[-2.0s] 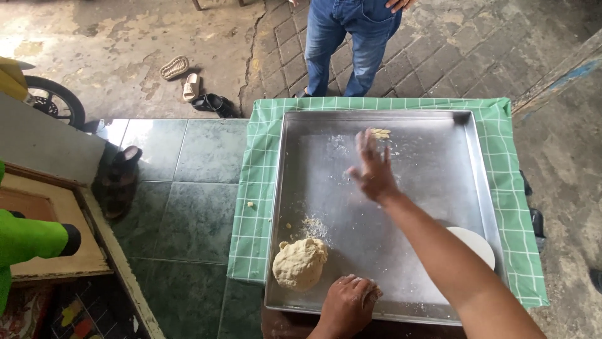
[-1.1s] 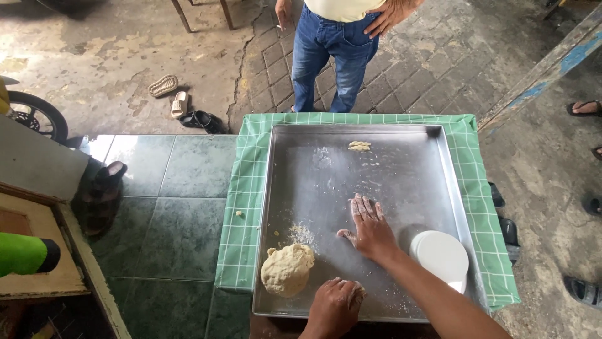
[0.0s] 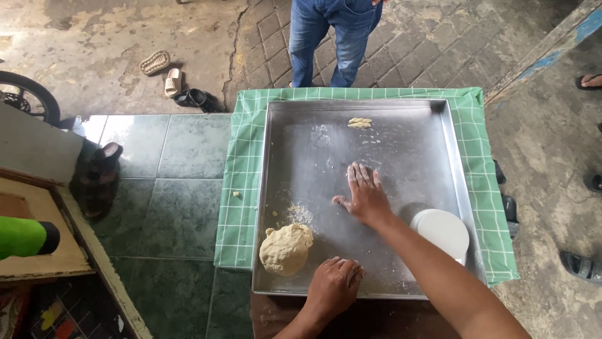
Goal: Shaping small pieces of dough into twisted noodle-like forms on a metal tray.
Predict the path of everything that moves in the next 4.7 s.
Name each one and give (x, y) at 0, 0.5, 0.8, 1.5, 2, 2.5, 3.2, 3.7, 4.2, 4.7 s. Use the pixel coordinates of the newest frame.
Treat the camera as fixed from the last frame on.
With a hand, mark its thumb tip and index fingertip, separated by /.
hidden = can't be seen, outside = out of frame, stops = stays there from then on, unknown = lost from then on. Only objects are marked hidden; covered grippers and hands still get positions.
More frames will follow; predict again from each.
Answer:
small dough strand: hidden hidden hidden hidden hidden hidden hidden hidden (446, 247) (383, 247)
left hand: (359, 269)/(354, 274) (359, 268)/(354, 274) (359, 267)/(353, 275) (359, 269)/(353, 275) (356, 267)/(352, 275) (358, 267)/(352, 275) (344, 270)/(347, 265) (365, 277)/(353, 271) (360, 274)/(353, 273) (353, 273)/(352, 271)
right hand: (333, 198)/(350, 167) (333, 204)/(350, 171) (334, 205)/(351, 173) (333, 208)/(351, 175) (356, 177)/(353, 159) (339, 187)/(352, 161) (358, 269)/(355, 256) (424, 249)/(420, 243) (469, 244)/(469, 237) (385, 251)/(379, 243)

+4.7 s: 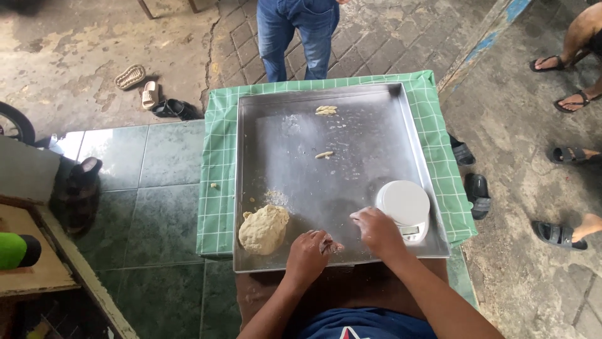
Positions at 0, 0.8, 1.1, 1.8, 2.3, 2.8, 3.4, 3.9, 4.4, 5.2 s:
small dough strand: (325, 154) (325, 154) (325, 154) (325, 154) (325, 154) (325, 154) (325, 154) (325, 154) (325, 152) (338, 165)
small dough strand: (356, 219) hidden hidden hidden hidden hidden hidden (333, 197) (334, 189) (338, 172)
left hand: (329, 245)/(328, 243) (343, 243)/(324, 250) (345, 243)/(324, 253) (345, 245)/(326, 254) (345, 247)/(326, 253) (343, 244)/(324, 253) (335, 220)/(332, 195) (330, 223)/(331, 201) (318, 157)/(316, 158) (332, 171)/(337, 162)
right hand: (357, 222)/(352, 217) (299, 180)/(311, 150) (305, 202)/(314, 168) (293, 182)/(306, 149) (292, 188)/(308, 153) (296, 171)/(310, 145) (341, 213)/(337, 193) (342, 217)/(339, 197) (338, 199)/(333, 200) (342, 174)/(342, 169)

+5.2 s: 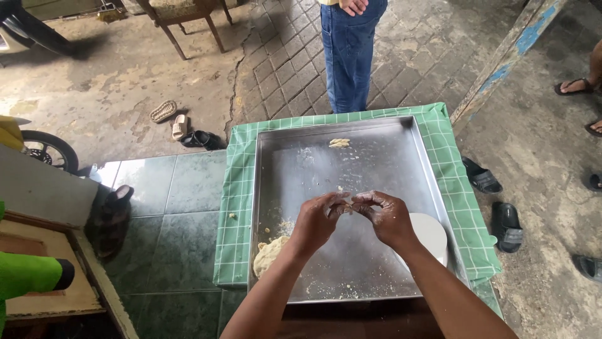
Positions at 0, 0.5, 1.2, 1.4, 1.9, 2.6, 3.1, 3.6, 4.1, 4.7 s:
small dough strand: (347, 201) (350, 220) (344, 226) (341, 227) (341, 227) (337, 225) stops
small dough strand: (348, 206) (351, 222) (344, 228) (340, 230) (345, 230) (341, 225) (340, 231) (338, 234) (337, 227) (340, 228)
left hand: (342, 206)/(347, 197) (342, 216)/(348, 209) (340, 220)/(345, 214) (335, 221)/(339, 215) (342, 215)/(339, 214) (337, 211)/(335, 211) (335, 213)/(332, 212) (334, 213)/(332, 214) (332, 212)/(329, 214) (331, 218)/(329, 218)
right hand: (353, 208)/(352, 203) (354, 214)/(352, 213) (345, 228)/(345, 221) (348, 225)/(344, 220) (335, 241)/(345, 218) (347, 222)/(344, 219) (337, 233)/(340, 223) (342, 223)/(341, 219) (339, 225)/(341, 223) (340, 232)/(343, 220)

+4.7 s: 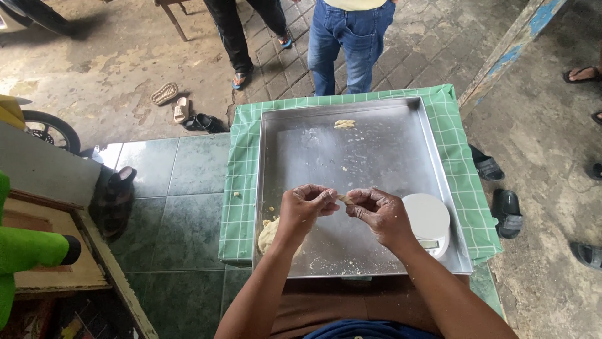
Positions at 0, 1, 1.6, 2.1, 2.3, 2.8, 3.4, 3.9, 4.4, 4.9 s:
small dough strand: (343, 199) (351, 157) (349, 128) (347, 127) (346, 128) stops
small dough strand: (346, 201) (353, 158) (351, 128) (348, 127) stops
left hand: (337, 192)/(335, 193) (341, 157)/(343, 153) (340, 127)/(341, 126) (340, 128)/(338, 128) (339, 129)/(338, 129) (337, 132)/(337, 131) (338, 132)/(336, 131) (310, 185)/(302, 169) (297, 238)/(290, 222) (301, 230)/(295, 223)
right hand: (345, 207)/(349, 196) (358, 157)/(358, 156) (355, 129)/(354, 127) (354, 125)/(355, 125) (354, 126)/(355, 126) (354, 128)/(357, 128) (361, 127)/(359, 126) (349, 231)/(339, 215) (339, 263)/(339, 258) (324, 247)/(324, 230)

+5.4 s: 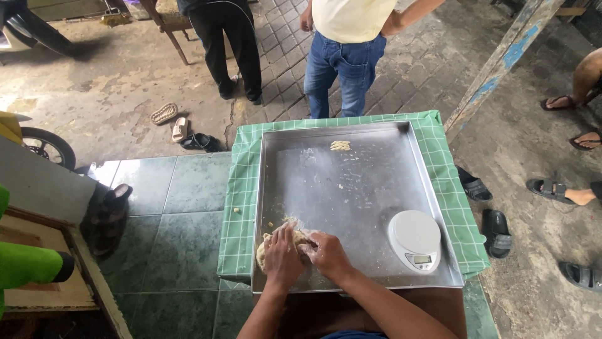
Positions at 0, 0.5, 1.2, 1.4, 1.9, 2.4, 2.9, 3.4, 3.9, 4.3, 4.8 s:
small dough piece: hidden hidden hidden hidden (310, 253) (349, 252) (354, 255) (345, 251) (341, 250) (342, 253) (344, 262)
left hand: (299, 253)/(293, 225) (301, 244)/(300, 237) (297, 247)/(299, 236) (299, 248)/(299, 237) (297, 253)/(300, 238) (308, 251)/(299, 235) (317, 247)/(302, 228) (346, 251)/(346, 249) (343, 253)/(341, 250) (343, 255)/(343, 253) (344, 266)/(346, 262)
right hand: (303, 246)/(302, 242) (310, 246)/(312, 250) (311, 250)/(310, 254) (311, 250)/(313, 252) (314, 258)/(310, 254) (347, 256)/(350, 256) (353, 247)/(351, 257) (349, 249)/(343, 247) (345, 246)/(346, 246) (344, 250)/(344, 250) (345, 261)/(344, 263)

